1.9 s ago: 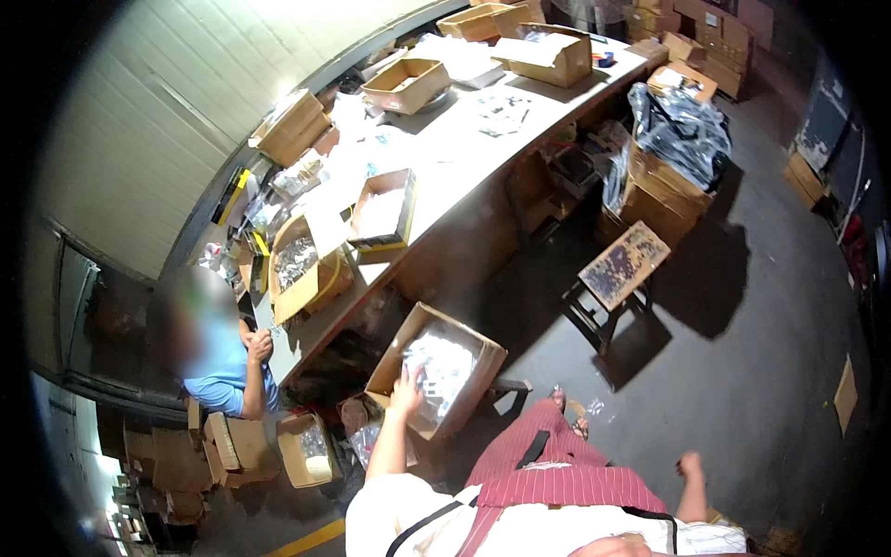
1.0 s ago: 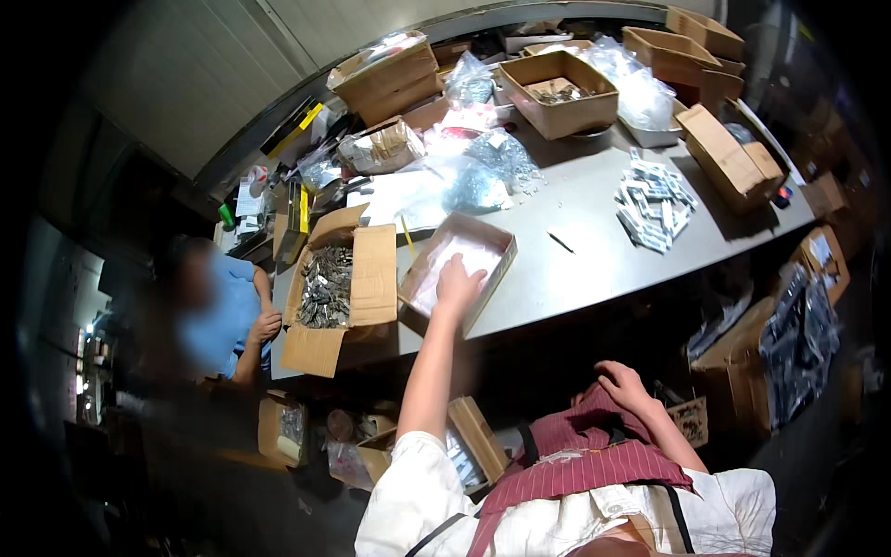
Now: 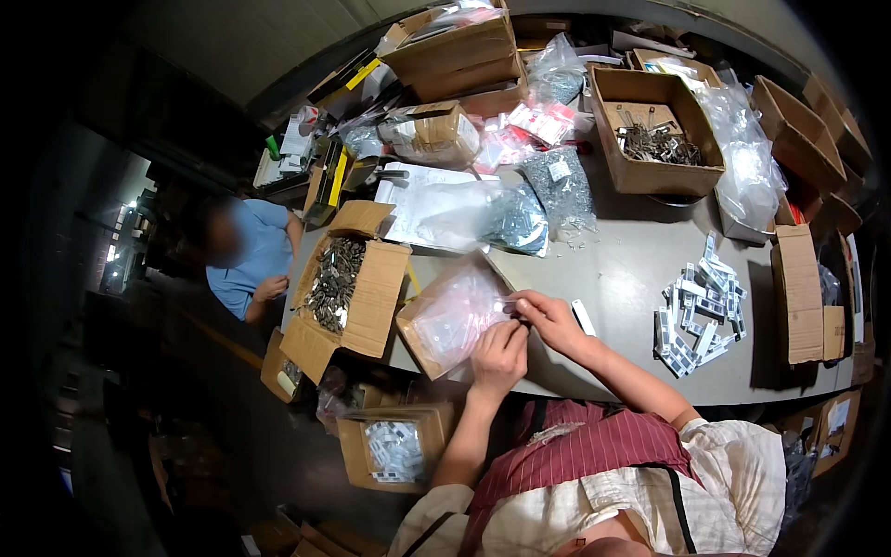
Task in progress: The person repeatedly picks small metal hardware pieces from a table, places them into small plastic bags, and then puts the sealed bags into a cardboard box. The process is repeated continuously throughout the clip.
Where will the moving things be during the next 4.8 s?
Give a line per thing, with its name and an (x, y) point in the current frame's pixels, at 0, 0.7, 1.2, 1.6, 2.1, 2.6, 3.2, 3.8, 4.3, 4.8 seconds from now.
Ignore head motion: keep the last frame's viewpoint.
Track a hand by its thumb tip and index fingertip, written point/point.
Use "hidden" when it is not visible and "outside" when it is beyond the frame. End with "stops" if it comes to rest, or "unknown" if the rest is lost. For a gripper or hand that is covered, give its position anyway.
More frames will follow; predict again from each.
small clear zip bag: (501, 311) (527, 365) (570, 366) (581, 360) (569, 338) (570, 334) (566, 332) (566, 317) (573, 318) (582, 317)
left hand: (523, 336)/(524, 327) (515, 346)/(515, 344) (565, 352)/(560, 347) (588, 364)/(581, 346) (568, 338)/(566, 323) (572, 335)/(571, 324) (571, 329)/(570, 321) (576, 322)/(565, 301) (582, 325)/(576, 305) (592, 320)/(588, 307)
right hand: (518, 306)/(511, 300) (536, 360)/(537, 360) (586, 355)/(583, 352) (610, 372)/(597, 354) (600, 319)/(585, 301) (612, 241)/(608, 236) (610, 286)/(599, 278) (603, 289)/(599, 279) (614, 281)/(615, 277) (595, 307)/(589, 305)

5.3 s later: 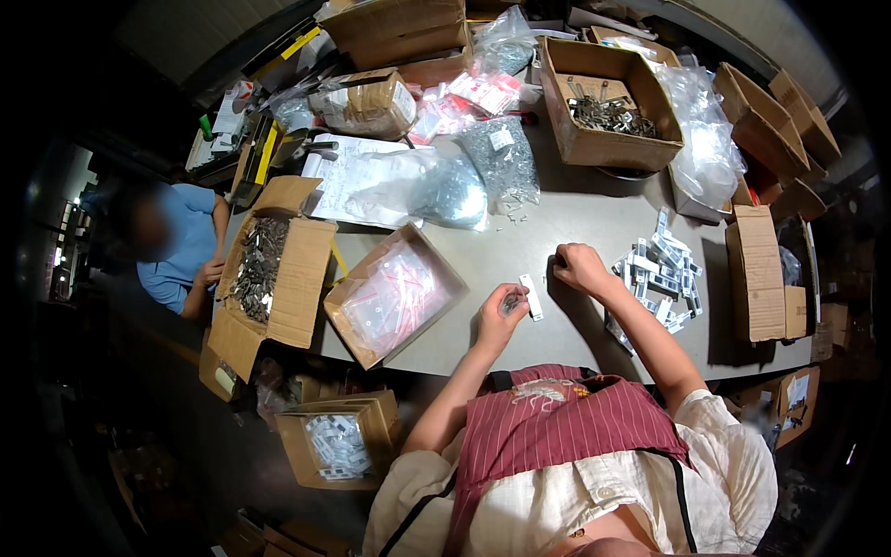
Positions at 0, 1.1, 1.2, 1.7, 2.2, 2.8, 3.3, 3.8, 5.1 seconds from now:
small clear zip bag: (510, 304) (490, 314) (479, 316) (514, 297) (505, 280) (508, 291) (523, 295) (553, 328) (543, 287)
white metal hardware piece: (532, 297) (532, 297) (532, 297) (532, 297) (532, 297) (525, 289) (567, 268) (557, 277) hidden
white metal hardware piece: hidden hidden hidden (632, 246) (623, 264) (532, 284) (578, 272) (567, 278) hidden
left hand: (529, 306)/(523, 292) (505, 314)/(500, 306) (496, 316)/(491, 309) (533, 295)/(513, 288) (512, 280)/(502, 273) (523, 299)/(511, 288) (540, 303)/(538, 284) (575, 310)/(577, 311) (532, 275)/(529, 277)
right hand: (560, 268)/(563, 261) (594, 268)/(587, 247) (630, 268)/(629, 242) (625, 253)/(636, 244) (619, 263)/(621, 262) (529, 287)/(534, 274) (575, 267)/(572, 266) (562, 276)/(552, 251) (557, 277)/(558, 259)

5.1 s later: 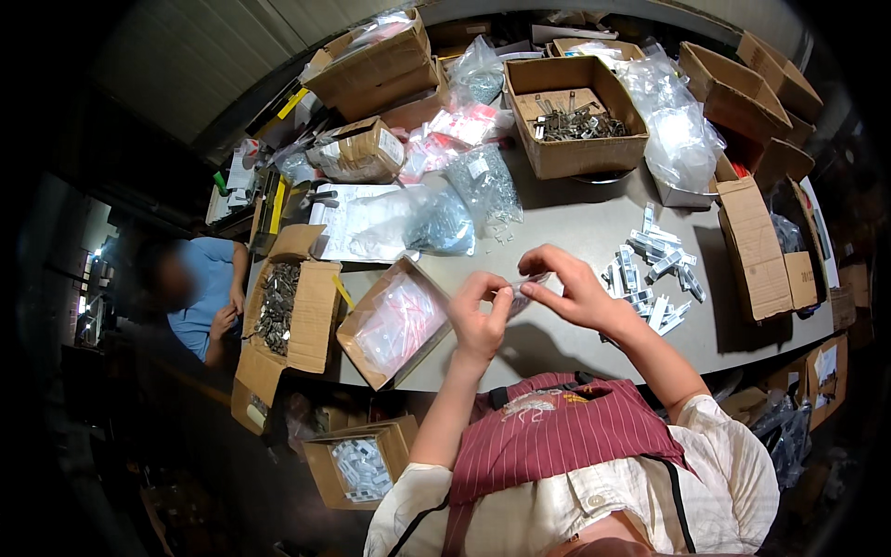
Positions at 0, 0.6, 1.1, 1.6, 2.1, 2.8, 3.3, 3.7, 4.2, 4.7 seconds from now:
small clear zip bag: (518, 297) (514, 296) (502, 303) (504, 302) (439, 343) (366, 463) hidden hidden hidden hidden
small clear zip bag: hidden hidden hidden hidden hidden (427, 304) (414, 313) (490, 320) (515, 348) (519, 340)
white metal hardware piece: hidden hidden hidden (498, 312) (432, 352) (365, 466) hidden hidden hidden hidden
white metal hardware piece: hidden hidden hidden (516, 305) (447, 339) (371, 460) hidden hidden hidden hidden
left hand: (507, 287)/(506, 289) (501, 288)/(501, 289) (480, 295)/(477, 295) (468, 286)/(480, 276) (419, 351)/(418, 329) (369, 476)/(366, 472) (381, 375)/(360, 364) (487, 325)/(488, 324) (492, 320)/(493, 325) (514, 327)/(497, 331)
right hand: (528, 285)/(528, 268) (529, 290)/(529, 279) (532, 302)/(535, 288) (511, 256)/(509, 265) (479, 288)/(477, 292) (426, 308)/(423, 297) (418, 299)/(419, 306) (509, 310)/(492, 295) (526, 340)/(526, 341) (534, 331)/(530, 322)

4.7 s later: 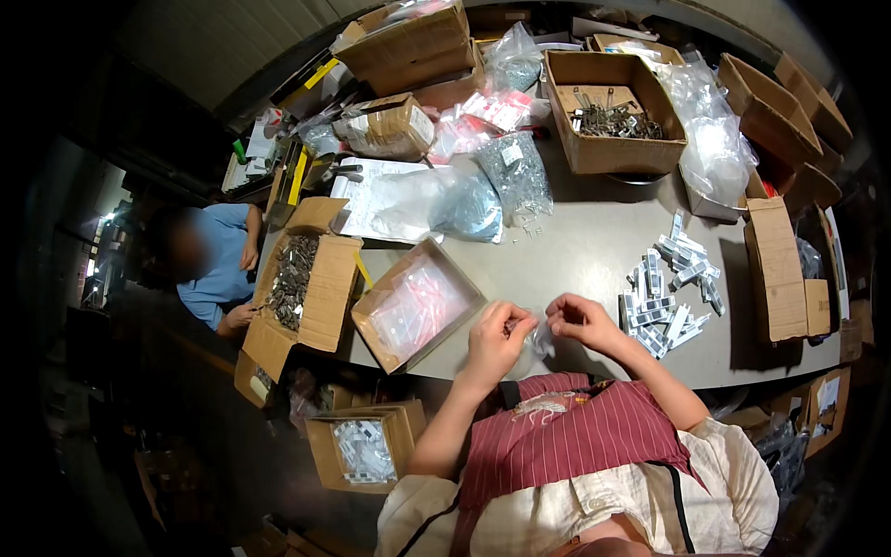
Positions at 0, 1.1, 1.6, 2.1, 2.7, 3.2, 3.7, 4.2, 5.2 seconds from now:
small clear zip bag: (540, 336) (540, 324) (538, 321) (536, 320) (556, 306) (553, 310) (537, 312) (553, 319) (531, 314)
left hand: (537, 322)/(519, 324) (538, 322)/(538, 309) (538, 320)/(539, 308) (537, 320)/(538, 310) (563, 313)/(562, 295) (565, 314)/(563, 300) (548, 309)/(546, 293) (562, 319)/(559, 301) (526, 295)/(533, 284)
right hand: (555, 327)/(551, 318) (538, 240)/(534, 228) (533, 248)/(525, 242) (567, 286)/(565, 282) (586, 287)/(584, 283) (583, 290)/(590, 281) (584, 312)/(590, 307) (570, 325)/(565, 308) (616, 309)/(622, 295)

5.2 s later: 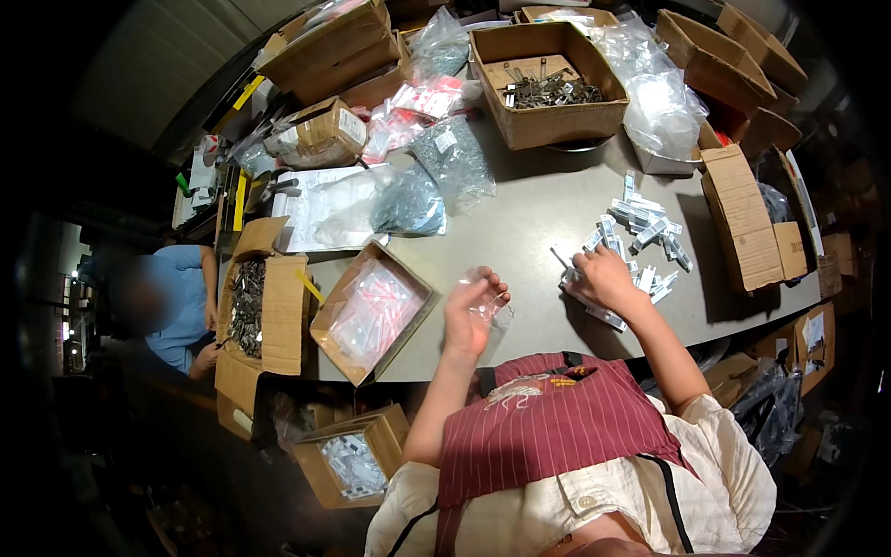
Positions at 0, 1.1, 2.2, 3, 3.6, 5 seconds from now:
small clear zip bag: (489, 302) (534, 310) (532, 324) (519, 310) (535, 309) (522, 331)
pair of white metal hardware pieces: (575, 276) (555, 301) (558, 308) (578, 254) (574, 258) (522, 342)
left hand: (480, 283)/(486, 271) (556, 315)/(540, 303) (543, 311)/(541, 300) (520, 287)/(533, 280) (562, 316)/(564, 299) (539, 330)/(552, 304)
right hand: (579, 281)/(582, 266) (550, 303)/(555, 277) (556, 289)/(552, 291) (599, 240)/(587, 243) (593, 248)/(582, 236) (545, 327)/(529, 311)

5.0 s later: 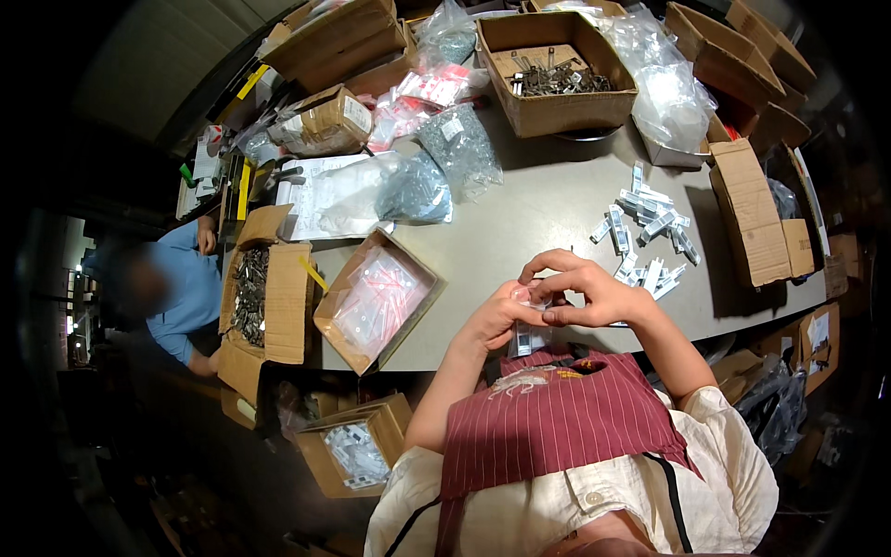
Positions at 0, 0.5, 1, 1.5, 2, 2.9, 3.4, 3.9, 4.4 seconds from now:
small clear zip bag: (529, 320) (535, 281) (532, 284) (518, 302) (396, 358) hidden hidden hidden hidden
small clear zip bag: hidden hidden hidden hidden hidden (397, 272) (438, 297) (492, 315) (492, 319)
pair of white metal hardware pieces: (529, 331) (538, 286) (533, 289) (462, 328) (402, 359) hidden hidden hidden hidden
left hand: (546, 320)/(559, 294) (534, 278)/(536, 264) (517, 267)/(516, 267) (508, 285)/(506, 286) (362, 360)/(365, 356) (339, 459)/(335, 459) (430, 307)/(436, 298) (460, 289)/(458, 293) (474, 306)/(477, 296)
right hand: (553, 317)/(537, 301) (549, 268)/(547, 257) (545, 272)/(543, 261) (528, 295)/(532, 284) (443, 321)/(445, 313) (386, 259)/(389, 262) (458, 268)/(446, 273) (496, 308)/(493, 305) (502, 307)/(496, 301)

